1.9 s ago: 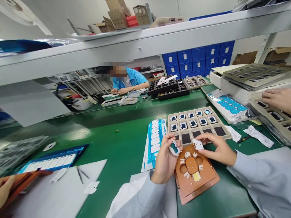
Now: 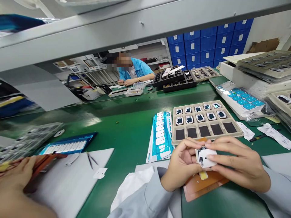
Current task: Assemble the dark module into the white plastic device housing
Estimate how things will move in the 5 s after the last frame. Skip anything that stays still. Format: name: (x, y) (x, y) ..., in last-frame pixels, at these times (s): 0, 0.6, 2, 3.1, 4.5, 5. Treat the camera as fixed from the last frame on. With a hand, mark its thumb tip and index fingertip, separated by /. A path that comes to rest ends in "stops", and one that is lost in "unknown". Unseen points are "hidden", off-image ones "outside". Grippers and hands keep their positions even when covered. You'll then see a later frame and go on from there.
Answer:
flat dark module with white back: (208, 158) (208, 164) stops
left hand: (210, 173)/(199, 150) (211, 182)/(201, 157) (212, 182)/(203, 158) stops
right hand: (215, 162)/(208, 160) (217, 170)/(207, 165) (218, 172)/(208, 166) (219, 168)/(210, 167) stops

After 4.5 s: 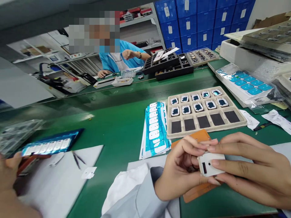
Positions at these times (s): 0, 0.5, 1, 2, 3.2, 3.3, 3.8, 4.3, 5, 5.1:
white plastic device housing: (201, 162) (201, 163) (202, 164) (210, 164) (218, 169) (218, 170) (212, 161) (215, 165) (223, 171) (225, 172)
flat dark module with white back: (212, 164) (211, 165) (211, 166) (212, 167) (220, 173) (220, 173) (214, 165) (217, 169) (226, 173) (228, 174)
left hand: (219, 188)/(203, 159) (219, 189)/(204, 161) (219, 188)/(202, 163) (215, 191)/(203, 166) (217, 186)/(228, 176) (217, 186)/(228, 175) (216, 192)/(206, 160) (216, 186)/(214, 171) (220, 186)/(229, 188) (222, 186)/(229, 187)
right hand: (224, 170)/(212, 168) (223, 170)/(213, 168) (224, 171)/(212, 169) (232, 171)/(224, 166) (218, 168)/(223, 164) (218, 169)/(224, 164) (226, 165)/(216, 155) (221, 165)/(219, 160) (218, 177)/(229, 171) (216, 181)/(230, 172)

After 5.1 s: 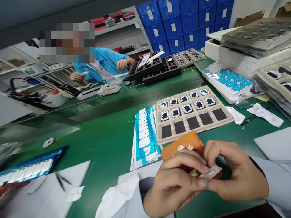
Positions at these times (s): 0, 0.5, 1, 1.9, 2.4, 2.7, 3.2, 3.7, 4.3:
white plastic device housing: (209, 174) (196, 171) (198, 174) (202, 173) (203, 170) (204, 169) (191, 162) (196, 162) (198, 166)
flat dark module with white back: (211, 176) (199, 172) (200, 174) (205, 174) (206, 170) (206, 170) (192, 164) (198, 165) (201, 169)
left hand: (205, 190)/(210, 192) (199, 199)/(193, 153) (200, 194)/(200, 151) (212, 202)/(200, 169) (208, 183)/(200, 176) (209, 187)/(202, 175) (185, 169)/(195, 141) (190, 170)/(204, 147) (196, 173)/(210, 150)
right hand: (203, 184)/(215, 173) (212, 166)/(197, 153) (211, 186)/(202, 155) (206, 190)/(204, 164) (202, 194)/(198, 165) (202, 198)/(199, 168) (206, 157)/(208, 160) (207, 156)/(202, 148) (206, 157)/(207, 161)

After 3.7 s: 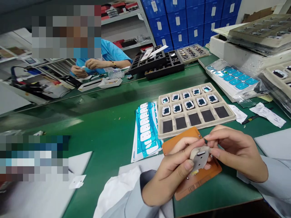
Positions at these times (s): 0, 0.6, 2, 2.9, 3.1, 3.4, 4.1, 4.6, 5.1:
white plastic device housing: (198, 156) (201, 160) (199, 159) (199, 156) (199, 157) (203, 161) (202, 163) (197, 177) (192, 174)
flat dark module with white back: (201, 159) (202, 163) (201, 157) (201, 155) (202, 156) (204, 160) (211, 168) (216, 175) (213, 174)
left hand: (192, 163)/(206, 142) (197, 166)/(212, 146) (194, 151)/(202, 145) (195, 152)/(204, 145) (195, 152)/(203, 146) (196, 155)/(205, 150) (197, 154)/(206, 149) (210, 196)/(220, 152) (211, 193)/(222, 159)
right hand: (209, 150)/(205, 143) (207, 152)/(208, 155) (208, 151)/(204, 152) (209, 155)/(202, 155) (206, 154)/(202, 158) (207, 152)/(204, 161) (216, 161)/(204, 169) (217, 173)/(212, 185) unknown

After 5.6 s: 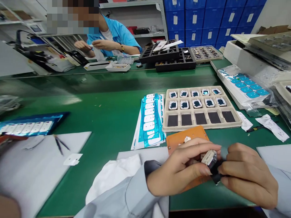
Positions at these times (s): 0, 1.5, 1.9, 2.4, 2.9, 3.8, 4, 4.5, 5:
white plastic device housing: hidden (123, 116) (121, 120) (99, 93) stops
flat dark module with white back: (217, 173) (219, 132) (214, 135) (213, 137) (225, 119) (221, 141) stops
blue film strip: (150, 116) (150, 116) (150, 116) (150, 116) (150, 112) (142, 109) (144, 108) (179, 120) (181, 131)
flat dark module with white back: hidden hidden hidden hidden hidden hidden (149, 107) (194, 121) (200, 114)
left hand: (215, 174)/(228, 151) (130, 107)/(128, 108) (131, 117)/(125, 115) (142, 116)/(137, 113) (161, 117)/(151, 110) (144, 110)/(140, 106) (154, 108)/(150, 102) (195, 134)/(190, 113) (196, 140)/(194, 115)
right hand: (228, 180)/(221, 186) (221, 133)/(220, 129) (215, 139)/(216, 132) (213, 140)/(214, 134) (226, 119)/(225, 112) (219, 136)/(215, 138) (220, 136)/(216, 137) unknown

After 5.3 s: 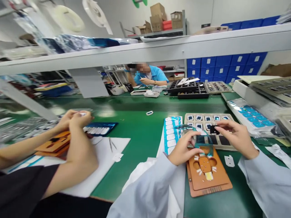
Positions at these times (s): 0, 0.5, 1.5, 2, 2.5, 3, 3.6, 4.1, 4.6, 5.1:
blue film strip: (196, 134) (175, 127) (179, 126) stops
white plastic device housing: hidden hidden (232, 125) (218, 134) (201, 145) (200, 149) (198, 148) (198, 147) (198, 148) (194, 143)
flat dark module with white back: (214, 130) (234, 133) (226, 129) (202, 151) (210, 134) (210, 139) (206, 143) (207, 142) (209, 139) (209, 139)
left hand: (203, 150)/(200, 133) (179, 136)/(174, 132) (200, 144)/(199, 134) (204, 148)/(207, 138) (211, 155)/(204, 135) (213, 162)/(203, 139) (207, 154)/(206, 139) (207, 153)/(205, 136) (208, 155)/(203, 136) (206, 152)/(200, 137)
right hand: (216, 127)/(215, 124) (228, 128)/(231, 126) (224, 123)/(225, 121) (205, 141)/(202, 135) (212, 135)/(215, 129) (214, 137)/(210, 141) (207, 150)/(205, 142) (208, 146)/(205, 139) (211, 144)/(208, 141) (212, 144)/(208, 140)

